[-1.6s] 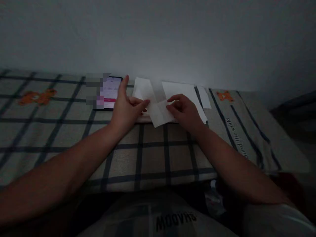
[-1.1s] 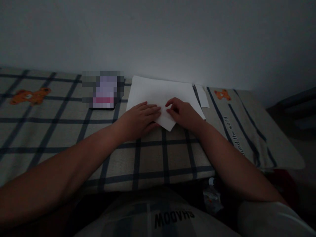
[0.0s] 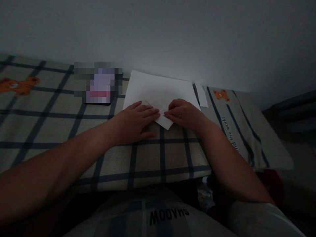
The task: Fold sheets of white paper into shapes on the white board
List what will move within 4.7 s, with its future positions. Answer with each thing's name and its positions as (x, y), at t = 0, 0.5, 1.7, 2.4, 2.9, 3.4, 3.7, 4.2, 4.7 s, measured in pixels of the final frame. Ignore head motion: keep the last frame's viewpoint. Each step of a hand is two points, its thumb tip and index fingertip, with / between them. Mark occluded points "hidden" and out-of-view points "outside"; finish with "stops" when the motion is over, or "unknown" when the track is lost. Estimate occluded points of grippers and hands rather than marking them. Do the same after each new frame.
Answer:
left hand: (156, 133)/(161, 115) (155, 133)/(161, 116) (159, 140)/(167, 123) (158, 142)/(164, 123) (158, 142)/(163, 121) (159, 143)/(164, 121) (160, 143)/(165, 120) (164, 138)/(165, 114) (164, 139)/(164, 115)
right hand: (165, 116)/(166, 120) (167, 108)/(166, 110) (165, 108)/(164, 109) (166, 108)/(163, 111) (164, 108)/(164, 112) (166, 106)/(168, 111) (165, 106)/(167, 111) (164, 107)/(165, 110) (172, 108)/(169, 109)

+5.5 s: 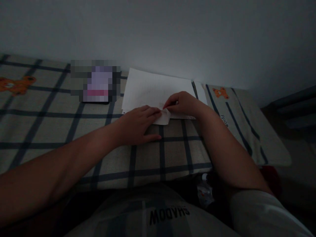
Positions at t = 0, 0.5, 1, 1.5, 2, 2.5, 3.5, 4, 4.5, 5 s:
small folded white paper: (161, 117) (161, 117) (161, 117) (151, 124) (147, 118) (147, 117) (146, 119) (146, 121) stops
left hand: (161, 136)/(162, 115) (161, 133)/(165, 110) (160, 130)/(165, 111) (156, 109)/(150, 115) (152, 110)/(147, 115) (152, 110)/(147, 113) (146, 98)/(146, 103) (150, 106)/(149, 109) (153, 108)/(145, 113) (150, 108)/(145, 110)
right hand: (167, 110)/(164, 111) (165, 110)/(164, 111) (161, 104)/(163, 105) (153, 107)/(155, 107) (153, 106)/(158, 110) (153, 104)/(159, 111) (153, 104)/(156, 110) (151, 107)/(155, 112) (150, 108)/(156, 113) (152, 110)/(157, 115)

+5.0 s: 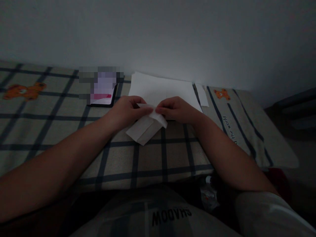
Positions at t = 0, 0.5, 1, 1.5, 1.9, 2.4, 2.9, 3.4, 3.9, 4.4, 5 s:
small folded white paper: (147, 124) (147, 126) (154, 112) (162, 114) (161, 113) (164, 117) (161, 114) (158, 109) (154, 105) (155, 100) (155, 101)
left hand: (152, 110)/(147, 112) (152, 111)/(152, 110) (144, 93)/(146, 93) (151, 104)/(153, 105) (151, 102)/(154, 103) (159, 108)/(159, 102) (156, 106)/(156, 98) (150, 98)/(153, 102) (147, 95)/(150, 91) (149, 92)/(142, 77) (156, 95)/(155, 99)
right hand: (154, 112)/(159, 117) (153, 112)/(160, 118) (159, 97)/(159, 100) (158, 98)/(158, 99) (160, 96)/(162, 96) (153, 101)/(162, 101) (159, 99)/(161, 101) (162, 93)/(166, 97) (163, 94)/(165, 97) (164, 92)/(166, 95) (163, 90)/(165, 94)

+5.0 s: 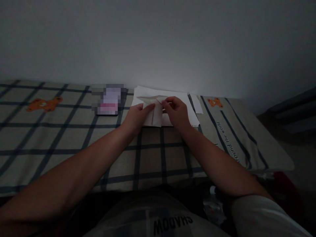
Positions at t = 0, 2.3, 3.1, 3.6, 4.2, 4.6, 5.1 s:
small folded white paper: (155, 110) (162, 111) (156, 111) (154, 112) (155, 110) (153, 111) (155, 113)
left hand: (156, 105)/(155, 108) (156, 114)/(157, 114) (153, 108)/(151, 96) (155, 108)/(153, 108) (153, 109)/(152, 111) (153, 110)/(151, 112) (153, 113)/(151, 116)
right hand: (161, 101)/(164, 104) (168, 100)/(173, 107) (161, 102)/(165, 108) (160, 101)/(164, 108) (165, 101)/(170, 103) (162, 105)/(158, 101) (164, 108)/(162, 107)

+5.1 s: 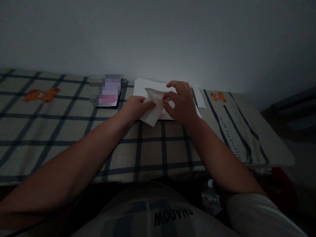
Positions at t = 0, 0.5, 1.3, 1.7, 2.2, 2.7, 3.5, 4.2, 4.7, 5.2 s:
small folded white paper: (156, 106) (156, 108) (155, 102) (154, 102) (153, 103) (156, 102) (162, 111) (162, 110) (160, 107) (159, 117)
left hand: (154, 106)/(152, 109) (154, 109)/(152, 111) (155, 103)/(155, 102) (154, 101)/(154, 100) (154, 99)/(154, 99) (154, 98)/(149, 103) (160, 100)/(157, 106) (160, 101)/(158, 107) (155, 99)/(154, 104) (157, 105)/(154, 109)
right hand: (165, 101)/(163, 99) (164, 100)/(161, 101) (162, 101)/(160, 101) (162, 103)/(160, 103) (162, 108)/(160, 103) (159, 93)/(160, 98) (162, 99)/(167, 106) (166, 98)/(158, 96) (169, 89)/(160, 95) (159, 103)/(163, 108)

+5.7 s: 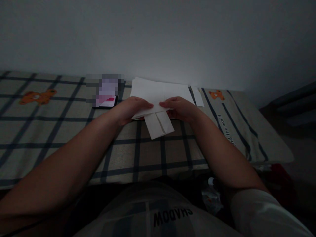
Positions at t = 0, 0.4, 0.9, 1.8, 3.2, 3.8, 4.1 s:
left hand: (155, 106)/(153, 109) (155, 105)/(153, 108) (155, 104)/(154, 107) (157, 105)/(156, 107) (156, 108)/(156, 112) (155, 106)/(155, 94) (157, 105)/(154, 106)
right hand: (156, 104)/(163, 108) (156, 104)/(159, 107) (156, 104)/(161, 107) (158, 98)/(162, 107) (158, 105)/(162, 111) (158, 106)/(162, 109) (163, 101)/(165, 106)

